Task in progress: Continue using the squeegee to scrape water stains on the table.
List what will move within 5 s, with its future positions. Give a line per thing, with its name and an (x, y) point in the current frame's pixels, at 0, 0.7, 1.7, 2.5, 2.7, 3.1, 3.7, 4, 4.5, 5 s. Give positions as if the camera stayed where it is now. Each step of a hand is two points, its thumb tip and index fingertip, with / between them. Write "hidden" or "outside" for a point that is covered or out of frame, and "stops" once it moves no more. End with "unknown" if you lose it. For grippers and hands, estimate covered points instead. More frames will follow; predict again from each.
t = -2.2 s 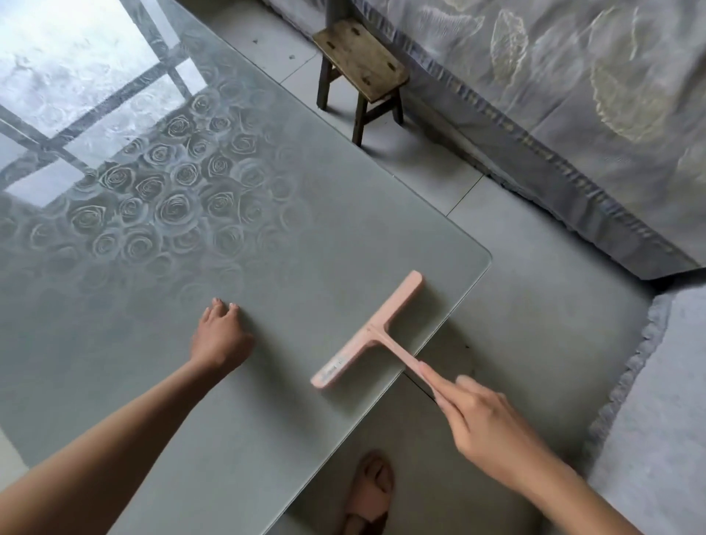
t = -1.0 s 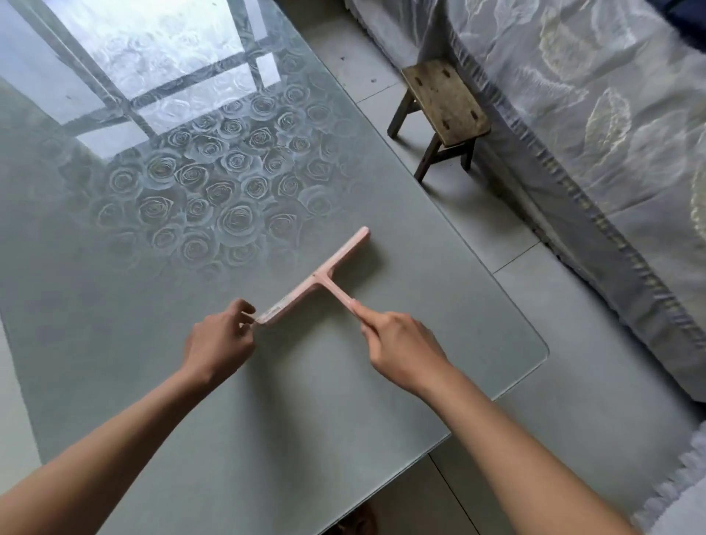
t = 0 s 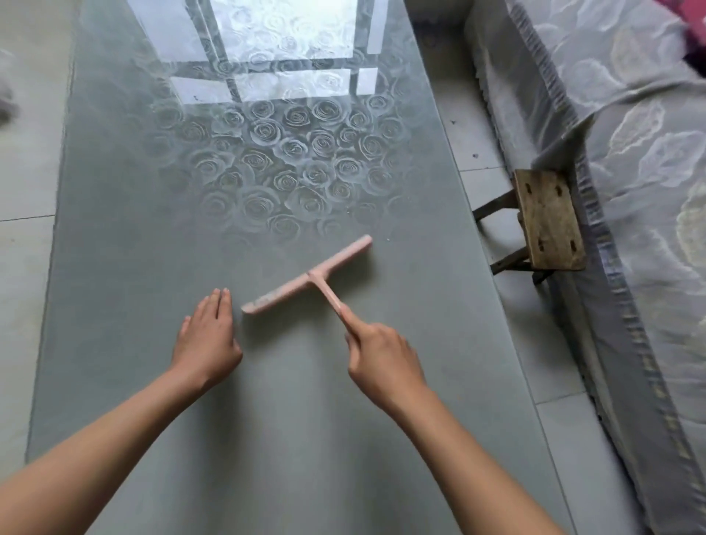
pink squeegee: (321, 283) (248, 193) outside (523, 431) (509, 378) (482, 342) (440, 275) (423, 251) (407, 233) (342, 190)
left hand: (228, 331)/(222, 284) (244, 324)/(186, 285) (368, 375)/(354, 311) (383, 373)/(366, 326) (378, 381)/(367, 325) (368, 381)/(360, 322) (388, 383)/(333, 324) (388, 378)/(335, 320) (381, 352)/(341, 316) (328, 309)/(310, 286)
right hand: (348, 331)/(333, 295) (278, 225)/(262, 203) outside (552, 505)/(545, 454) (551, 449)/(540, 404) (524, 395)/(505, 356) (480, 309)/(458, 281) (464, 283)/(440, 260) (441, 253)/(414, 234) (382, 215)/(355, 193)

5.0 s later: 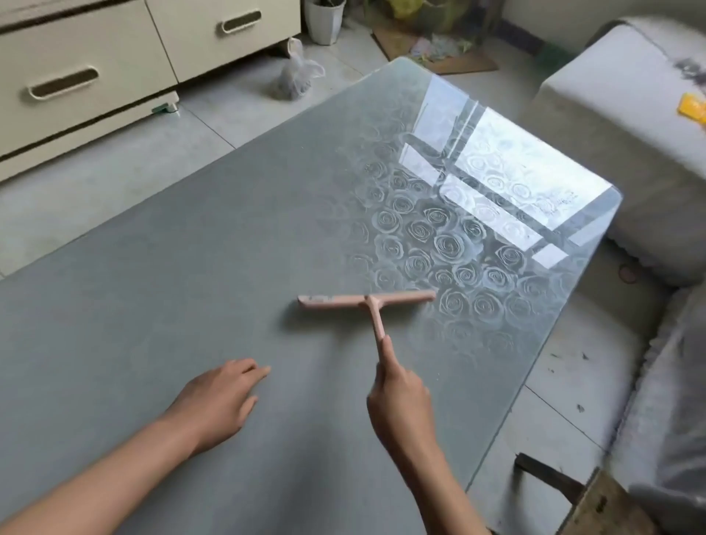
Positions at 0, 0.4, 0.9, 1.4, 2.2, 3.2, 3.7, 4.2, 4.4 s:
pink squeegee: (374, 309) (383, 290) (370, 224) (376, 191) (465, 305) (426, 234) (413, 191) (485, 202) (534, 227)
left hand: (266, 383)/(280, 350) (300, 332)/(289, 287) (302, 306)/(288, 279) (297, 315)/(282, 283) (376, 368)/(353, 303) (317, 298)/(302, 263) (348, 270)/(314, 241) (369, 241)/(345, 211) (404, 249)/(369, 216)
right hand: (383, 361)/(383, 322) (398, 344)/(390, 297) (394, 256)/(376, 222) (401, 228)/(386, 199) (492, 362)/(480, 320) (447, 275)/(431, 247) (434, 219)/(417, 192) (524, 238)/(510, 208) (594, 265)/(573, 238)

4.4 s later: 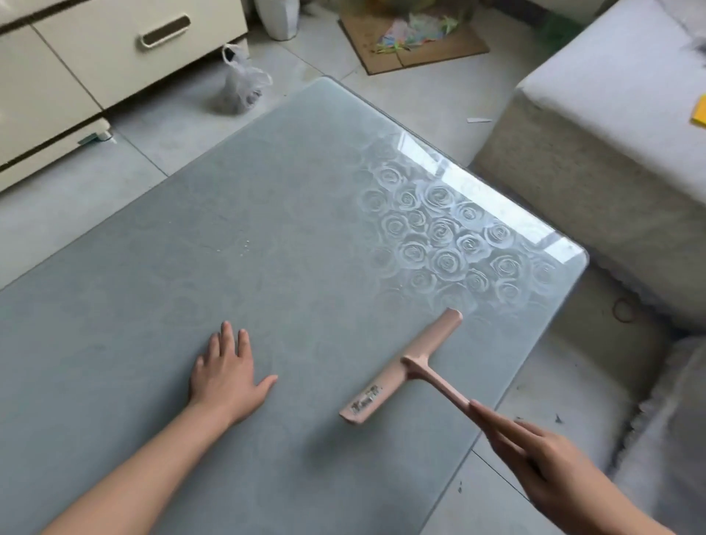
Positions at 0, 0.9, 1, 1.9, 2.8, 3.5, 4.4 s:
pink squeegee: (424, 372) (417, 330) (370, 294) (292, 259) (204, 224) (190, 358) outside
left hand: (279, 367)/(242, 320) (283, 376)/(268, 306) (283, 376)/(262, 305) (207, 339)/(147, 300) (138, 359)/(111, 328) (111, 485)/(97, 433) outside
right hand: (492, 449)/(467, 403) (462, 364)/(435, 335) (414, 330)/(390, 304) (330, 289)/(302, 252) (238, 253)/(217, 229) (231, 422)/(223, 386) outside

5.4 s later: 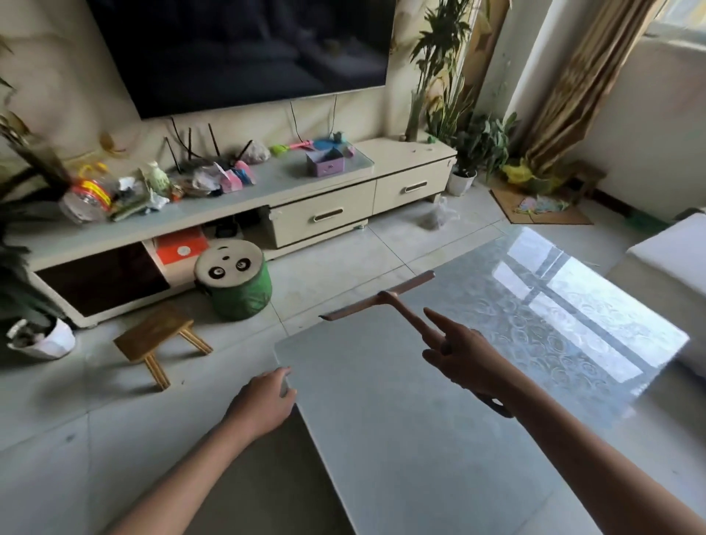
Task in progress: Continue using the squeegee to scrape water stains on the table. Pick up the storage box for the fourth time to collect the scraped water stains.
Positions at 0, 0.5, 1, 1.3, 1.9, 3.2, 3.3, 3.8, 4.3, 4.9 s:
pink squeegee: (394, 301) (259, 213) (213, 133) (235, 117) (316, 114) (354, 133) (360, 132) (424, 154) (472, 217) (486, 278)
purple storage box with dirty interior: (325, 163) (325, 163) (325, 163) (325, 163) (325, 163) (325, 163) (330, 156) (380, 154) (430, 205) (447, 249)
left hand: (294, 382)/(290, 358) (172, 285)/(180, 280) (145, 173)/(153, 175) (179, 141)/(186, 143) (269, 122)/(273, 126) (313, 157)/(313, 161) (319, 152)/(320, 154) (365, 149)/(369, 151) (419, 202)/(423, 202) (435, 249)/(439, 246)
right hand: (426, 349)/(423, 302) (286, 248)/(283, 231) (237, 158)/(237, 158) (250, 138)/(252, 137) (324, 127)/(325, 127) (355, 138)/(357, 137) (361, 138)/(363, 136) (416, 164)/(419, 161) (468, 226)/(471, 228) (499, 286)/(499, 287)

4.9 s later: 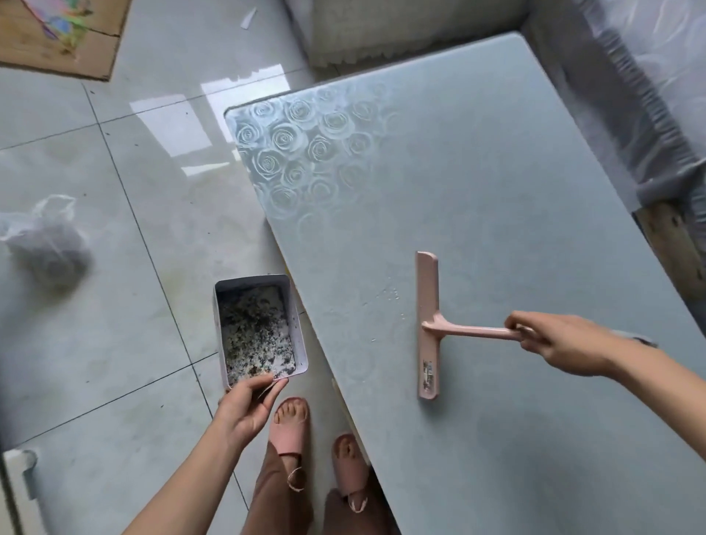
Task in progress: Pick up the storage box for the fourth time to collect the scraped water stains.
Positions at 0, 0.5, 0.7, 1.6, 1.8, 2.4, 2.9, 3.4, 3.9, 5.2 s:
pink squeegee: (447, 329) (379, 320) (394, 308) (316, 323) (422, 284) (368, 262) (301, 238) (455, 214) (548, 185) (590, 330)
purple storage box with dirty interior: (259, 331) (276, 342) (277, 344) (273, 346) (277, 338) (270, 321) (254, 312) (253, 263) (377, 184) (471, 211)
left hand: (277, 382)/(274, 375) (303, 392)/(306, 386) (304, 393)/(305, 387) (306, 392)/(308, 385) (303, 389)/(298, 382) (293, 368)/(291, 362) (276, 357)/(278, 348) (260, 331)/(267, 320) (347, 223)/(356, 224) (439, 217)/(449, 221)
right hand: (514, 335)/(513, 335) (427, 311)/(413, 306) (445, 300)/(436, 294) (372, 302)/(367, 300) (473, 288)/(463, 285) (417, 250)/(406, 244) (352, 242)/(340, 234) (510, 264)/(501, 230) (546, 237)/(547, 218) (587, 390)/(606, 361)

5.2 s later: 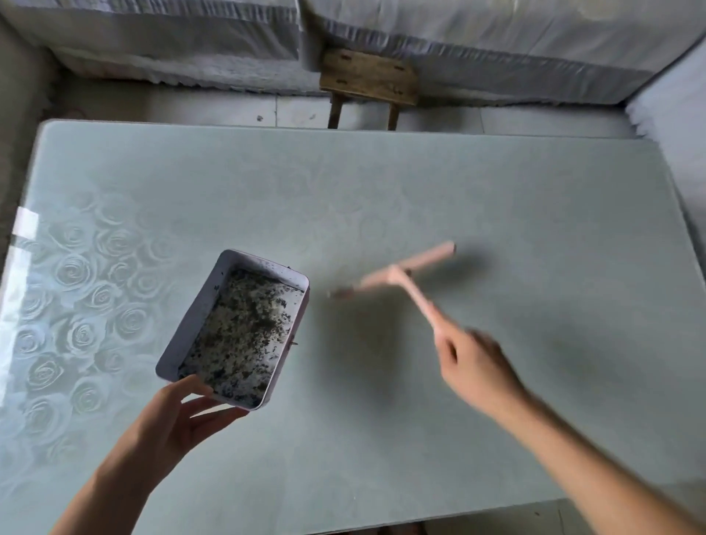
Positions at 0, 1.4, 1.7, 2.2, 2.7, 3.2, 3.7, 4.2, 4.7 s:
pink squeegee: (404, 279) (601, 276) (594, 382) (589, 344) (487, 233) (365, 231) (172, 242) (126, 312) (163, 406)
purple storage box with dirty interior: (236, 330) (369, 343) (399, 338) (416, 329) (396, 328) (280, 413) (159, 456) (100, 526) outside
left hand: (219, 400)/(232, 373) (369, 412)/(362, 376) (404, 407)/(392, 371) (421, 393)/(404, 356) (403, 397)/(397, 369) (289, 500)/(290, 459) outside/(174, 497) outside outside
right hand: (451, 324)/(435, 285) (606, 328)/(597, 292) (612, 443)/(607, 388) (606, 401)/(598, 352) (523, 272)/(517, 259) (410, 264)/(394, 246) (219, 261)/(203, 251) (169, 343)/(152, 334) (208, 422)/(191, 396)

